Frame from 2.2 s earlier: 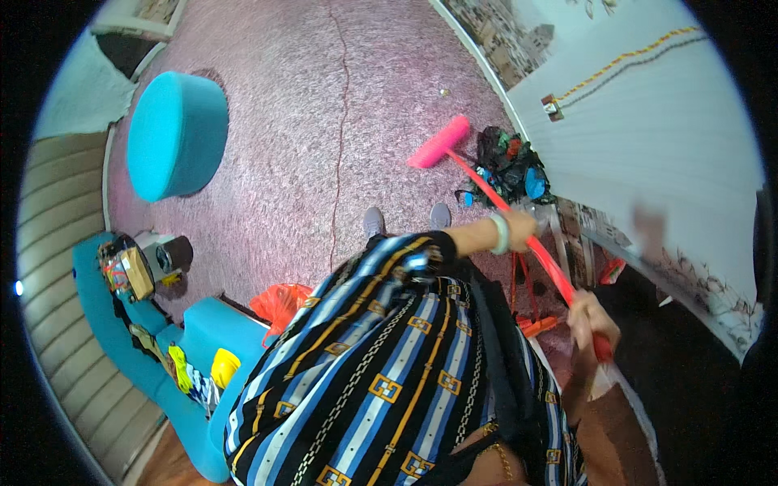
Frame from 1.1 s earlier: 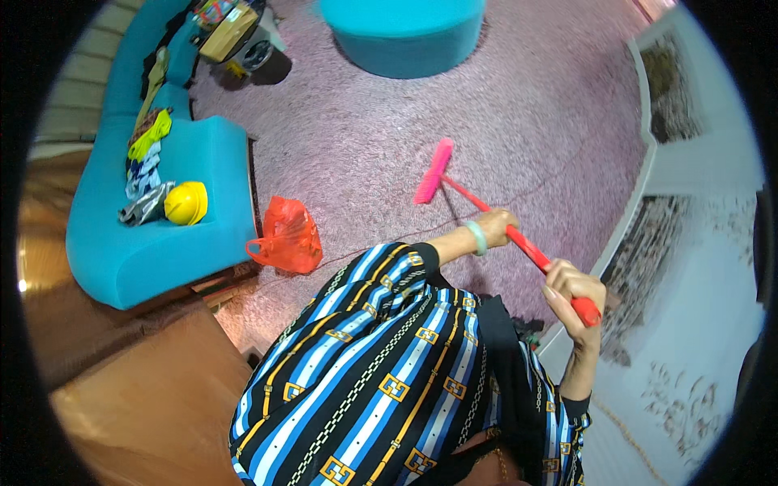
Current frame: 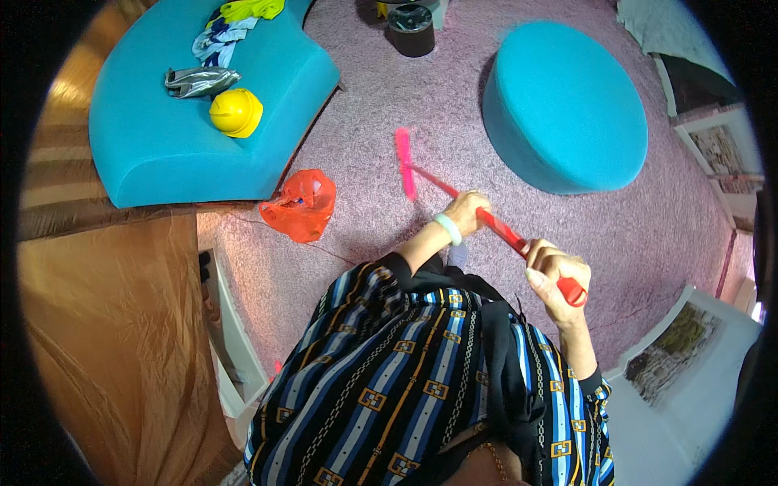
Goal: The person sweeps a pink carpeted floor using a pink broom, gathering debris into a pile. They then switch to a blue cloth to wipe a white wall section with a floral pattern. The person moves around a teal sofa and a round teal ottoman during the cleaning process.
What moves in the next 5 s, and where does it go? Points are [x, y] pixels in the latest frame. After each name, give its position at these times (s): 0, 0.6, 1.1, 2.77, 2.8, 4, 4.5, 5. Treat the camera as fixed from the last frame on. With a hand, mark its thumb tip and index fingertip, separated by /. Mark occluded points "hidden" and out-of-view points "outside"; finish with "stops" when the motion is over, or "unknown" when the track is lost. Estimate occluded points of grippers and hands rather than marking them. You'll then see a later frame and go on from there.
pink broom with red handle: [447, 190] [417, 86] [402, 53] outside outside outside outside outside
left hand: [483, 220]/[472, 222] [475, 123]/[470, 126] [450, 96]/[445, 100] outside outside outside outside outside
right hand: [516, 284]/[543, 298] [501, 48]/[530, 63] [497, 14]/[516, 25] outside outside outside outside outside

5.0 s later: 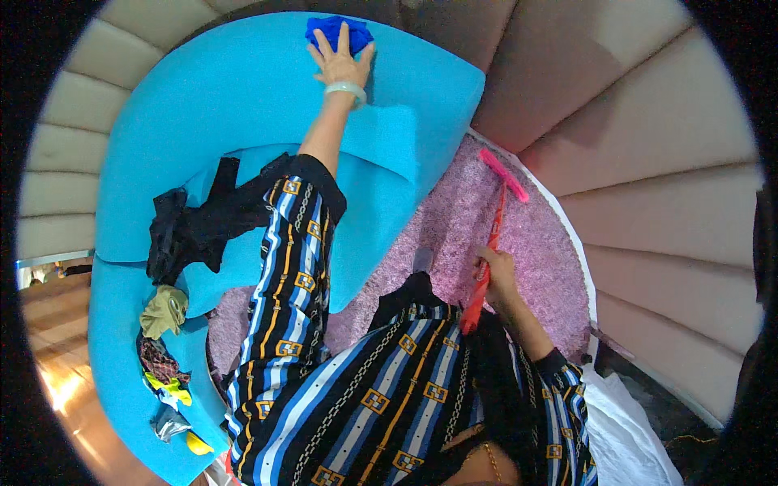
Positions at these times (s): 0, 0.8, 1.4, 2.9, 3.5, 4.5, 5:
pink broom with red handle: [494, 237] [509, 301] [416, 318] [421, 354] [416, 367] [393, 450] [345, 470]
blue cloth: [339, 33] [502, 349] [413, 350] hidden [421, 439] outside outside
left hand: [369, 46]/[342, 23] [515, 353]/[506, 346] [444, 349]/[446, 351] [454, 375]/[460, 379] [435, 404]/[443, 407] outside/[426, 482] outside
right hand: [477, 244]/[475, 254] [504, 290]/[499, 279] [421, 318]/[423, 309] [428, 353]/[428, 340] [418, 357]/[421, 345] [395, 432]/[393, 421] [356, 452]/[356, 444]

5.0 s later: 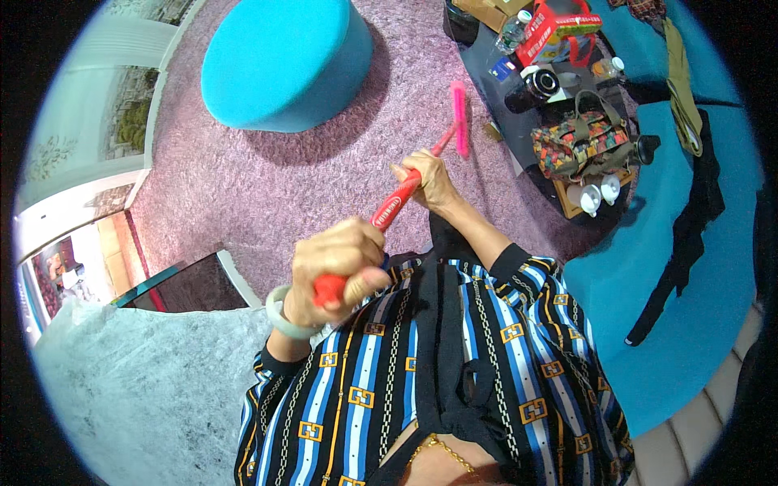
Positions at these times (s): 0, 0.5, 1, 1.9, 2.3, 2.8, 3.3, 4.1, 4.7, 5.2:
pink broom with red handle: [412, 181] [399, 168] [364, 104] [321, 8] outside outside outside outside outside hidden
blue cloth: [384, 260] [334, 208] [282, 104] outside outside outside outside outside hidden hidden
left hand: [387, 279]/[367, 280] [324, 180]/[321, 210] [291, 81]/[280, 100] outside outside outside outside outside unknown
right hand: [397, 172]/[413, 182] [402, 187]/[409, 185] [374, 124]/[386, 129] [334, 36]/[348, 42] outside outside outside outside outside outside

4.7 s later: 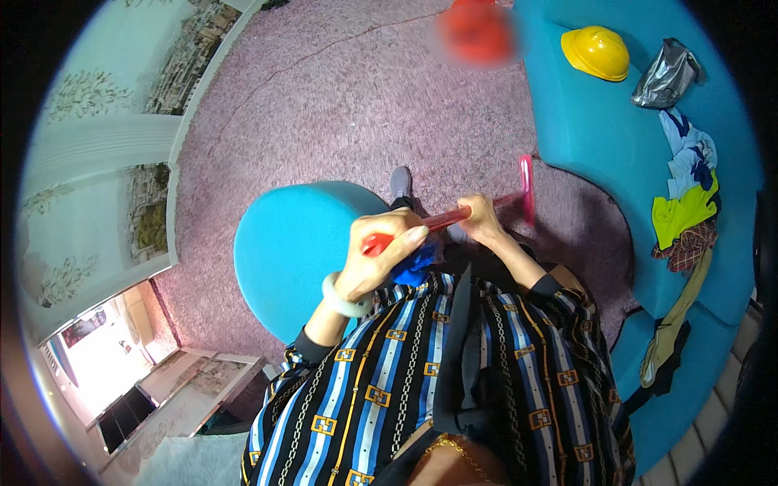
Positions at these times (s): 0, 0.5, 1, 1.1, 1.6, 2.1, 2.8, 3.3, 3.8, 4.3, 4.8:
pink broom with red handle: [459, 214] [352, 81] [382, 97] [353, 82] [362, 31] outside outside outside outside outside outside
blue cloth: [416, 261] [265, 85] [308, 97] [277, 79] [281, 13] outside outside outside outside outside outside
left hand: [424, 238]/[412, 252] [335, 127]/[297, 125] [321, 71]/[311, 87] [298, 55]/[286, 72] outside/[281, 16] outside outside outside outside outside outside
right hand: [449, 209]/[464, 218] [355, 87]/[373, 99] [393, 115]/[405, 121] [370, 99]/[381, 105] [372, 64]/[385, 66] [311, 24]/[324, 24] outside outside outside outside outside

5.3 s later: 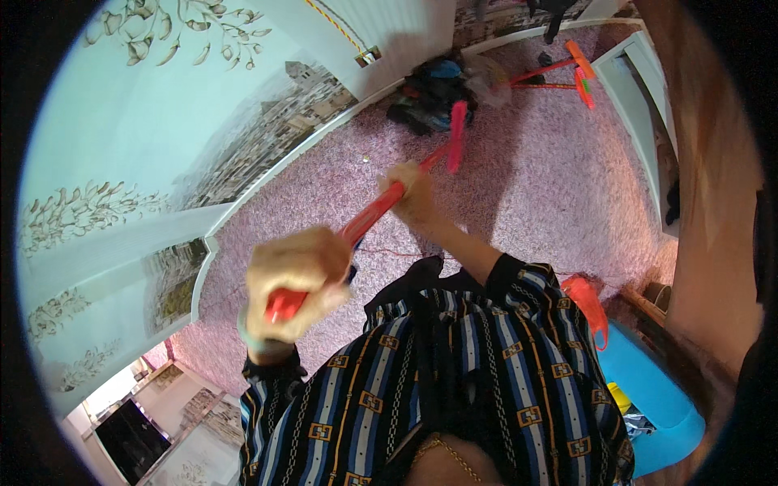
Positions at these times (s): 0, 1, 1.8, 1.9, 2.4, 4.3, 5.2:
pink broom with red handle: [393, 194] [436, 90] [465, 59] [462, 60] outside outside outside
blue cloth: [351, 270] [435, 137] [457, 75] [457, 78] hidden outside [450, 11]
left hand: [355, 305]/[318, 298] [560, 158]/[537, 145] [576, 108]/[537, 119] [572, 104]/[540, 114] outside outside outside
right hand: [373, 189]/[390, 192] [399, 136]/[418, 133] [428, 118]/[450, 111] [425, 123]/[448, 114] [465, 50]/[457, 58] outside outside

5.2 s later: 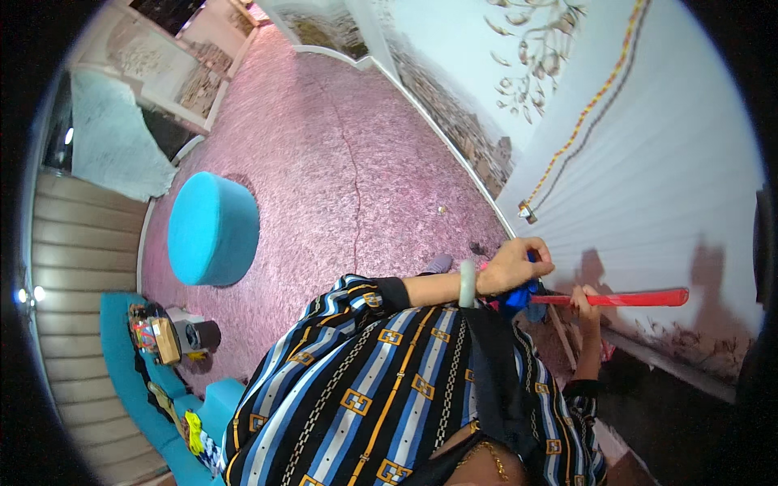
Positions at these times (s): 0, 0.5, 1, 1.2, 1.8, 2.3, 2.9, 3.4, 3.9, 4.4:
pink broom with red handle: [569, 300] [584, 316] [586, 329] [583, 331] [599, 363] stops
blue cloth: [518, 289] [537, 291] [561, 297] [562, 286] [599, 285] [713, 286] hidden hidden hidden hidden
left hand: [550, 269]/[545, 267] [535, 279]/[552, 258] [566, 285]/[574, 265] [577, 286]/[584, 270] [602, 286]/[613, 269] [644, 261]/[661, 236] unknown
right hand: [580, 286]/[580, 301] [593, 305]/[595, 306] [594, 323]/[595, 332] [575, 324]/[577, 325] [609, 286]/[595, 261] [701, 284]/[721, 288] unknown

